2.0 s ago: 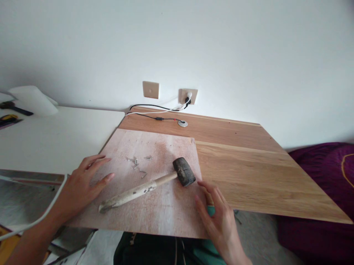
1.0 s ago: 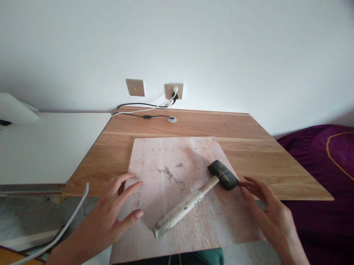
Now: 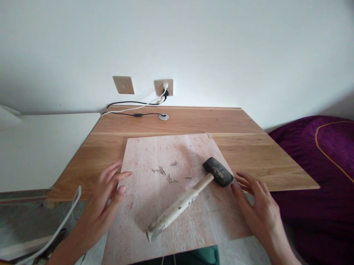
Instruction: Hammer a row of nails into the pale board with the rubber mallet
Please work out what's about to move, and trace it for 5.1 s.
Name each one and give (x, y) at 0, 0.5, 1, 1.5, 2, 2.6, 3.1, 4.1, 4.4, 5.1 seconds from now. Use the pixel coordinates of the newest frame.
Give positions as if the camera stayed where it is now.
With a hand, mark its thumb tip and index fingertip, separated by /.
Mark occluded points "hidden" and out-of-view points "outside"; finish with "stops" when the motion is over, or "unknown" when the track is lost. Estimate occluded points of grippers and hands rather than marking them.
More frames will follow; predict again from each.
pale plywood board: (173, 188) (172, 193) stops
left hand: (121, 188)/(129, 176) (116, 186)/(124, 178) (123, 190)/(127, 182) (146, 186)/(155, 181) (154, 179)/(158, 166) (151, 179)/(154, 163) stops
right hand: (236, 184)/(236, 175) (237, 189)/(240, 180) (241, 197)/(242, 189) (246, 198)/(243, 190) (233, 158)/(231, 160) (212, 144)/(217, 147) (212, 143)/(216, 146) (210, 142)/(216, 146) (215, 141)/(217, 146) (210, 141)/(214, 146)

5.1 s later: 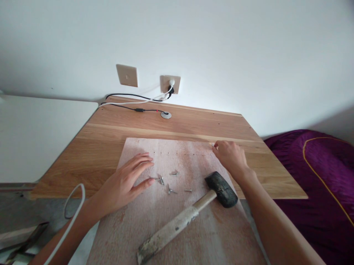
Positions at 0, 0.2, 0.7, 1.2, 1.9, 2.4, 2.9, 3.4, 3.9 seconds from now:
thin wood splinter: (213, 146) (213, 145) (225, 141) (222, 149) (236, 158) (249, 225) hidden hidden hidden
left hand: (150, 179)/(155, 166) (151, 179)/(154, 165) (150, 179)/(154, 164) (152, 180)/(154, 165) (150, 177)/(153, 165) (148, 172)/(152, 160) (148, 170)/(154, 161) (173, 182)/(180, 176) (185, 185)/(187, 189)
right hand: (213, 145)/(215, 149) (212, 145)/(216, 149) (225, 142)/(226, 144) (223, 150)/(223, 153) (237, 159)/(238, 163) (254, 229)/(251, 234) (244, 240)/(243, 253) (283, 222)/(276, 230) (215, 216)/(204, 193)

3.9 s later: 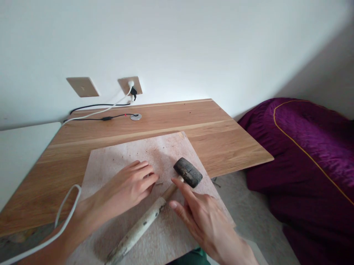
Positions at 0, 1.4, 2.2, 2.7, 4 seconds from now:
rubber mallet with pale handle: (161, 201) (176, 206) (192, 200) stops
small steel nail: (159, 184) hidden (171, 141) stops
left hand: (151, 181)/(155, 185) outside/(125, 15) (172, 142)/(176, 142) stops
right hand: (172, 203)/(170, 184) (171, 190)/(174, 196) (185, 188)/(182, 189) (184, 190)/(182, 191) (183, 189)/(181, 189)

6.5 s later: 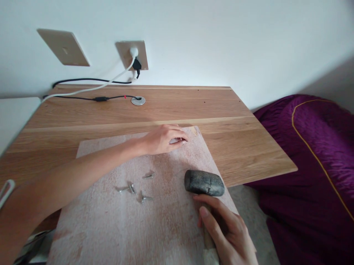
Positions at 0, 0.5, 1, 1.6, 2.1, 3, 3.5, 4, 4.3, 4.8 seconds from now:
rubber mallet with pale handle: (207, 219) (208, 220) (208, 220) (208, 219) (208, 220) (207, 220) (208, 220) (210, 220) (216, 204) (210, 175)
left hand: (185, 142)/(189, 144) (185, 143)/(187, 144) (186, 142)/(188, 144) (186, 143)/(185, 145) (185, 143)/(188, 145) (185, 142)/(185, 145) (186, 147)/(184, 144) (185, 145)/(182, 145) (181, 143)/(181, 147) (182, 142)/(184, 147)
right hand: (201, 210)/(193, 199) (201, 210)/(193, 201) (202, 210)/(193, 200) (201, 211)/(193, 200) (201, 210)/(194, 202) (202, 210)/(194, 202) (201, 208)/(194, 202) (208, 209)/(202, 205) (204, 192)/(203, 199) (197, 161)/(199, 153)

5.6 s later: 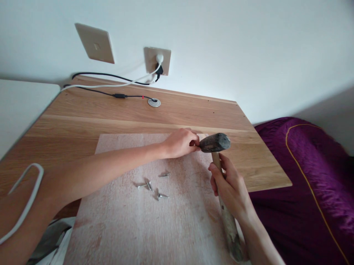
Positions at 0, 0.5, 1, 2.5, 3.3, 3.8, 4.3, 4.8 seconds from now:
rubber mallet with pale handle: (220, 180) (227, 181) (226, 181) (227, 181) (232, 181) (234, 179) (230, 179) (231, 178)
left hand: (199, 148)/(197, 150) (197, 153)/(198, 147) (196, 150)/(196, 149) (197, 152)/(200, 143) (196, 146)/(195, 151) (199, 156)/(200, 142) (196, 147)/(196, 150) (198, 154)/(199, 145)
right hand: (210, 164)/(210, 158) (215, 165)/(215, 155) (214, 167)/(213, 158) (215, 167)/(213, 156) (219, 166)/(219, 155) (219, 163)/(218, 152) stops

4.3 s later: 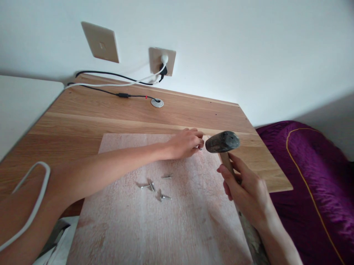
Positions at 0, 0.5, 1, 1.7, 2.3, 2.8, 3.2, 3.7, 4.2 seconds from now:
rubber mallet with pale handle: (233, 181) (234, 181) (225, 181) (225, 199) stops
small steel nail: (167, 177) (167, 177) (167, 177) (167, 177) (174, 171) (189, 143) stops
left hand: (199, 148)/(199, 152) (201, 155)/(201, 146) (201, 158)/(204, 144) (199, 160)/(199, 161) (170, 172)/(166, 175) (190, 146)/(191, 148) (189, 148)/(192, 150) (188, 149)/(191, 151) (187, 148)/(194, 152)
right hand: (221, 165)/(219, 156) (222, 166)/(221, 155) (216, 168)/(214, 156) (219, 188)/(218, 177) stops

